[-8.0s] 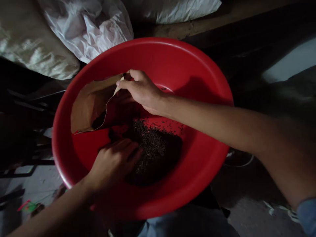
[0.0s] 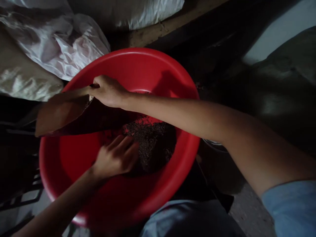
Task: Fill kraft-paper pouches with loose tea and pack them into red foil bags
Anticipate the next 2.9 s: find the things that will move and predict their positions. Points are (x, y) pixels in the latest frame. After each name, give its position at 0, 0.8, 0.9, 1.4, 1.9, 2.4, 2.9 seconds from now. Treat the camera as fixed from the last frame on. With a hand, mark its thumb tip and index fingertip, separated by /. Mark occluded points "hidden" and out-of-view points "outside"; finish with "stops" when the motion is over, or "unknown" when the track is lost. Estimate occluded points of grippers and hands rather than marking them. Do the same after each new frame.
red kraft-lined pouch: (84, 113) (84, 114) (84, 114) (84, 114) (94, 116) (94, 116) (83, 114)
handful of loose tea: hidden hidden hidden (132, 135) (39, 94) hidden hidden
right hand: (87, 87)/(97, 92) (88, 89)/(94, 94) (89, 88)/(94, 94) (92, 89)/(96, 93) (94, 88)/(99, 94) (94, 90)/(100, 93) (92, 89)/(99, 92)

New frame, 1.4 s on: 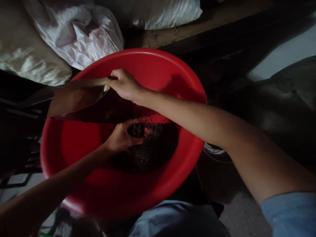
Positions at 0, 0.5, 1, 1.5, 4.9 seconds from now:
red kraft-lined pouch: (94, 103) (103, 106) (104, 106) (93, 103) (111, 104)
handful of loose tea: (136, 130) (58, 76) hidden hidden hidden
left hand: (145, 137)/(143, 123) (90, 99)/(71, 68) (95, 98)/(101, 88) (100, 144)/(112, 142) (101, 113)/(107, 105)

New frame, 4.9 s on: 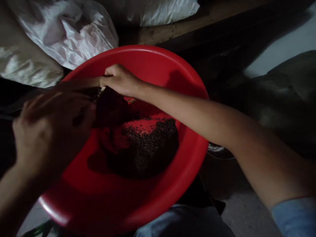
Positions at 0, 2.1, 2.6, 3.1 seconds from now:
red kraft-lined pouch: (106, 105) (110, 105) (94, 105) (88, 103)

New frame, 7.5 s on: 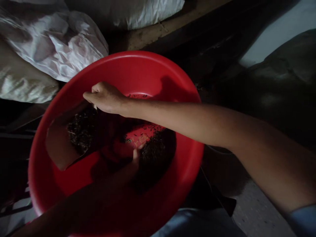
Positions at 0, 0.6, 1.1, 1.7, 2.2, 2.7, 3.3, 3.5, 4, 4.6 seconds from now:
red kraft-lined pouch: (85, 133) (82, 129) (92, 131) (87, 134) (91, 119) (89, 125) (95, 128) (101, 127) (76, 133) (87, 134)
right hand: (82, 94)/(93, 103) (92, 95)/(97, 101) (90, 97)/(96, 102) (91, 98)/(86, 98) (90, 84)/(100, 87) (85, 92)/(103, 98) (80, 118)/(70, 118) (79, 114)/(71, 107) unknown

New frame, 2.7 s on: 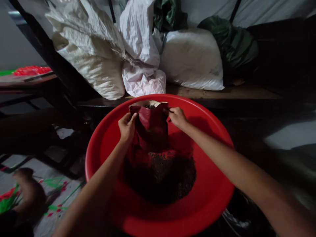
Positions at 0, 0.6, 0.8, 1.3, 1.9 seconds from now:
red kraft-lined pouch: (152, 126) (158, 130) (156, 131) (155, 127) (153, 131)
left hand: (138, 113)/(138, 114) (145, 115)/(146, 117) (140, 114)/(140, 116) (144, 121)/(147, 114) (142, 119)/(143, 109)
right hand: (162, 109)/(167, 116) (153, 120)/(146, 117) (149, 117)/(145, 112) unknown

